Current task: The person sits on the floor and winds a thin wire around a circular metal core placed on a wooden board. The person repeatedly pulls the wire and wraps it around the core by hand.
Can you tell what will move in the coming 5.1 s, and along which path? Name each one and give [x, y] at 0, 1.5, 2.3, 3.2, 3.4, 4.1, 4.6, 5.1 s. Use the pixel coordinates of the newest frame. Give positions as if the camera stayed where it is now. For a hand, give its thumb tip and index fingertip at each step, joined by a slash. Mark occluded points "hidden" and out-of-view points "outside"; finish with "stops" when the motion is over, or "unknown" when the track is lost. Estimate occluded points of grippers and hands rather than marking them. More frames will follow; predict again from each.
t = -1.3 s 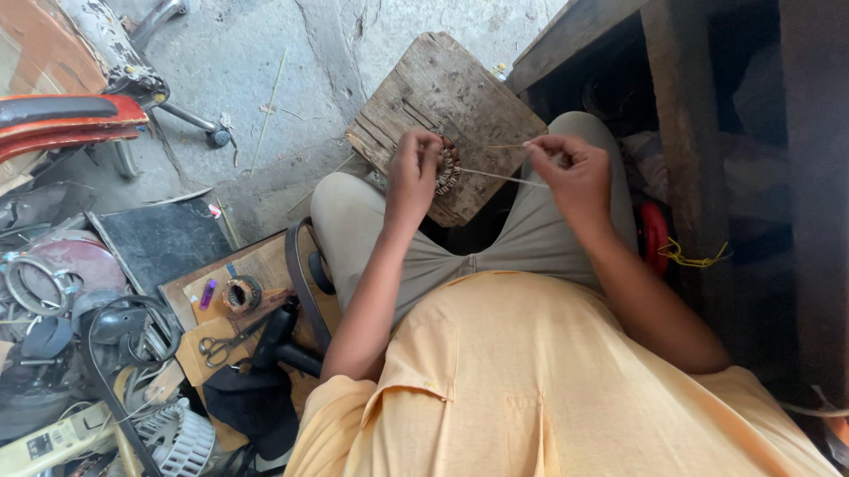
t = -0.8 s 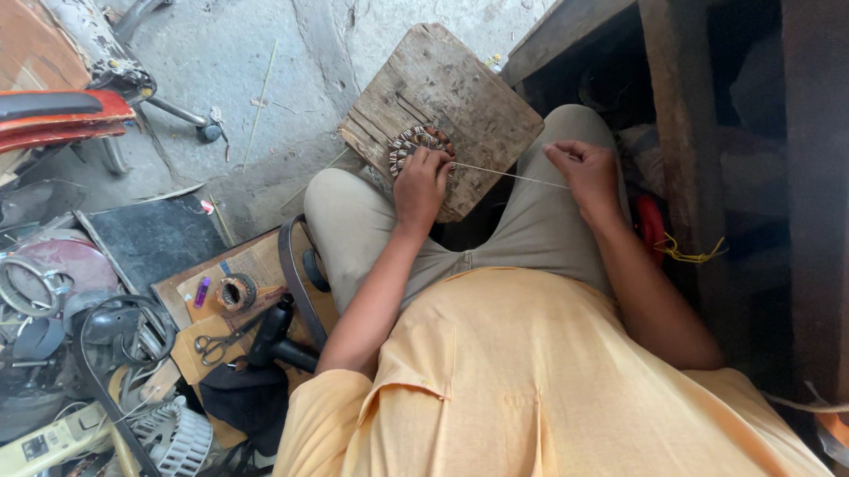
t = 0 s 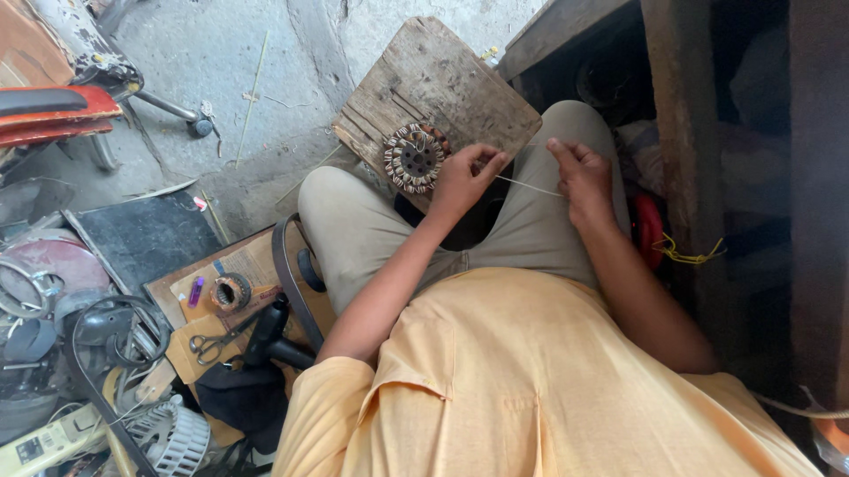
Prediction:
round metal stator core with copper coils: [417, 158] [426, 145] [434, 145] stops
thin white wire: [528, 186] [466, 163] [476, 167] [469, 160] stops
left hand: [502, 158]/[495, 156] [455, 151]/[450, 151] stops
right hand: [552, 143]/[552, 148] [479, 160]/[483, 154] [482, 156]/[486, 157] [477, 158]/[479, 154] [477, 157]/[480, 153] [478, 155]/[479, 154] [475, 160]/[479, 155] [474, 161]/[478, 156]

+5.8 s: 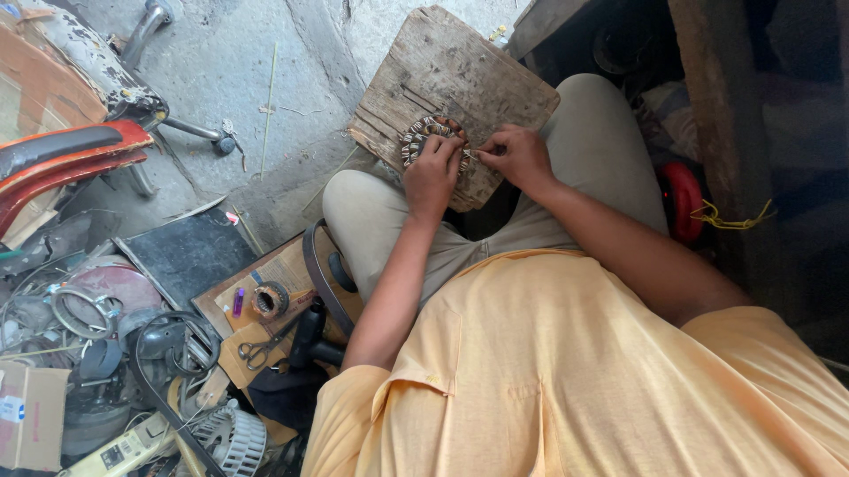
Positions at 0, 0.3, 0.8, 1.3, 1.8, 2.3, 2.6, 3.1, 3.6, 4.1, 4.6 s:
thin white wire: [472, 154] [470, 152] [433, 138] [394, 149] [395, 167] [439, 139] [500, 165] [491, 161] [501, 160] [504, 148] [482, 161]
left hand: [460, 148]/[460, 142] [458, 146]/[453, 142] [365, 129]/[369, 129] [283, 153]/[268, 151] [285, 187]/[277, 185] [399, 139]/[399, 133] [443, 131]/[431, 121] [469, 174]/[432, 122] [460, 173]/[444, 136] [451, 166]/[446, 158] [452, 165]/[447, 158]
right hand: [479, 155]/[485, 149] [479, 152]/[485, 149] [479, 144]/[472, 124] [475, 144]/[478, 138] [447, 161]/[435, 149] [470, 140]/[466, 124] [514, 115]/[514, 105] [509, 145]/[506, 135] [533, 105]/[531, 106] [545, 92]/[548, 91] [503, 138]/[505, 142]

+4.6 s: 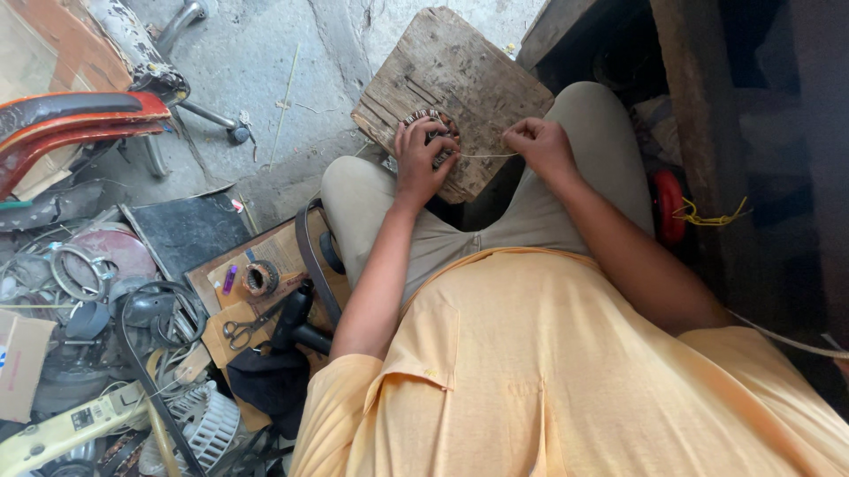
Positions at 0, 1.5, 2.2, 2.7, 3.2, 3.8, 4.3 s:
thin white wire: [486, 156] [483, 163] [478, 160] [477, 159] [472, 157] stops
right hand: [507, 135]/[509, 140] [487, 134]/[482, 138] [484, 131]/[482, 127] [482, 127]/[478, 121] [480, 125]/[476, 118] [474, 131]/[471, 126] [478, 129]/[476, 126]

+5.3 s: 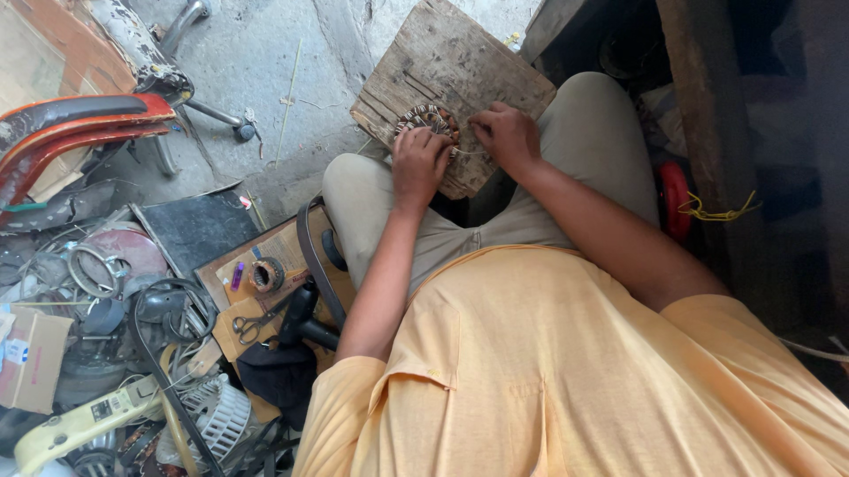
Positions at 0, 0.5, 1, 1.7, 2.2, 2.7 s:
thin white wire: [468, 152] [465, 149] [440, 144] [410, 162] [400, 171] [391, 182]
left hand: [451, 149]/[447, 140] [446, 146]/[451, 139] [376, 138]/[385, 138] [332, 169]/[331, 170] [299, 192]/[299, 192] [326, 190]/[327, 192]
right hand: [475, 127]/[472, 121] [471, 133]/[469, 126] [481, 125]/[469, 121] [469, 149]/[457, 135] [462, 149]/[460, 140] [417, 194]/[405, 177]

